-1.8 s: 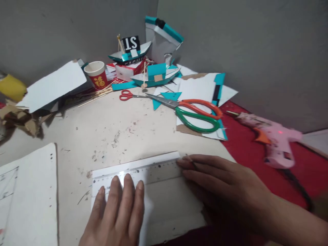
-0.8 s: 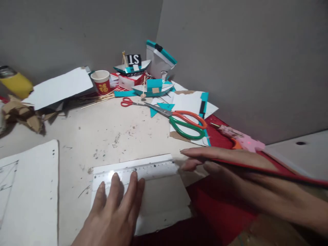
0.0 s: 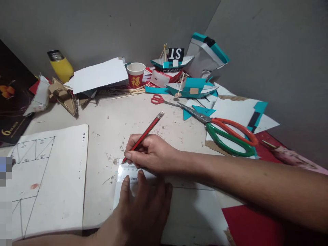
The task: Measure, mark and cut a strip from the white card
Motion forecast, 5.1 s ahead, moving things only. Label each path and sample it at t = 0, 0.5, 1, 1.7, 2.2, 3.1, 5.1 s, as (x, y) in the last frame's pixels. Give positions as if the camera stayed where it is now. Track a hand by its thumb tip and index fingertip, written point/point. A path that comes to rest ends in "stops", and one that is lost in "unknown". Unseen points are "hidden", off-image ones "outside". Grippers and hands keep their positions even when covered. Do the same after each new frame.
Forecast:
red and black pencil: (144, 137) (138, 138) (135, 137) (135, 136) (141, 137) (160, 138) (245, 155)
left hand: (155, 208)/(169, 188) (158, 211)/(170, 188) (162, 213)/(170, 186) (155, 211)/(167, 188) (156, 211)/(167, 188) (158, 212)/(166, 188) unknown
right hand: (126, 157)/(130, 159) (124, 158)/(126, 162) (127, 161)/(132, 163) (134, 159)/(143, 161) (142, 160)/(150, 161) (157, 160)/(169, 164) (211, 163)/(217, 176)

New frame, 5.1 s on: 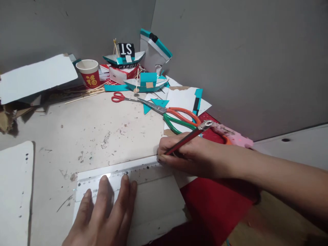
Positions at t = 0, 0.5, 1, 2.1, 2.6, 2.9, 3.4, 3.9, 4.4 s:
red and black pencil: (184, 141) (195, 143) (260, 164) (191, 205) (202, 220) (187, 209) (187, 209) (182, 189) (161, 178)
clear plastic ruler: hidden hidden (125, 179) (131, 203) (131, 210) (123, 201) (121, 201) (122, 190) (113, 174)
white card with pencil lines: (129, 201) (129, 201) (129, 201) (128, 215) (129, 223) (121, 207) (119, 202) (123, 204) (126, 194)
right hand: (162, 155)/(169, 165) (171, 156)/(184, 168) (191, 159)/(182, 159) (180, 201)/(166, 194) (184, 200)/(166, 195) (186, 195)/(156, 193) (186, 191)/(154, 194) (173, 177)/(155, 178) (156, 170)/(144, 171)

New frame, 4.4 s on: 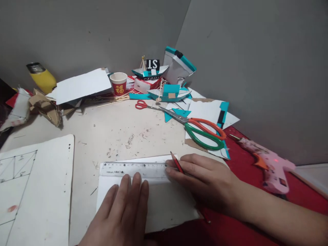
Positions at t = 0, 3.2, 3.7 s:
red and black pencil: (186, 181) (201, 177) (199, 176)
left hand: (150, 229)/(146, 187) (139, 206)/(151, 179) (140, 208)/(144, 183)
right hand: (180, 173)/(168, 173) (187, 170)/(180, 162) (186, 168)/(176, 159)

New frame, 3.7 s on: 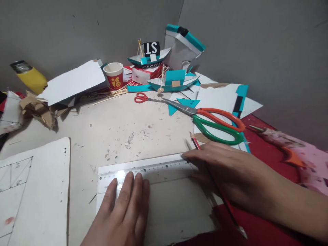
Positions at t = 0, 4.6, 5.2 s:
red and black pencil: (214, 180) (196, 166) (214, 189)
right hand: (196, 170)/(183, 160) (195, 175)/(193, 182) (198, 177)/(187, 178)

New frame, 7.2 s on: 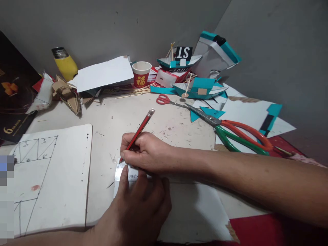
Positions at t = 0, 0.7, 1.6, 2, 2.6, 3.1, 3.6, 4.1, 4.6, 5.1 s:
red and black pencil: (137, 135) (134, 132) (140, 132) (144, 132) (152, 132) (164, 133) (174, 133) (183, 136) (193, 138) (202, 142)
left hand: (163, 213)/(168, 183) (167, 213)/(166, 182) (154, 206)/(165, 183) (155, 210)/(165, 184) (156, 203)/(163, 186) (159, 214)/(165, 187) (155, 212)/(163, 187) (153, 213)/(162, 188) (156, 215)/(163, 189) (161, 223)/(163, 187)
right hand: (126, 156)/(127, 158) (130, 156)/(132, 158) (142, 158)/(145, 158) (146, 158)/(149, 159) (154, 158)/(159, 158) (162, 159)/(169, 160) (168, 158)/(176, 161) (173, 157)/(183, 162) (179, 160)/(188, 163) (183, 159)/(195, 163)

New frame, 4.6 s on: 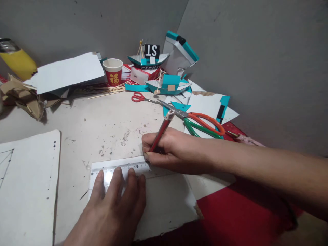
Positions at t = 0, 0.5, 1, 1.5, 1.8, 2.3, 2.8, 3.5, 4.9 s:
red and black pencil: (160, 135) (167, 137) (174, 138) (179, 139) (261, 175) (216, 211) (228, 222) (250, 240) outside
clear plastic ruler: (133, 174) (133, 173) (133, 173) (133, 173) (135, 172) (139, 188) (147, 202) (160, 209) (226, 138)
left hand: (135, 216)/(141, 187) (140, 222)/(141, 186) (142, 229)/(141, 186) (139, 229)/(141, 185) (141, 231)/(143, 182) (136, 232)/(149, 204) outside/(153, 218) outside/(171, 229) unknown
right hand: (150, 157)/(157, 159) (154, 156)/(163, 158) (158, 156)/(167, 161) (161, 154)/(169, 160) (194, 152)/(178, 150) (194, 201)/(183, 177) (203, 205)/(189, 191) (218, 215)/(207, 208) (275, 193)/(259, 187)

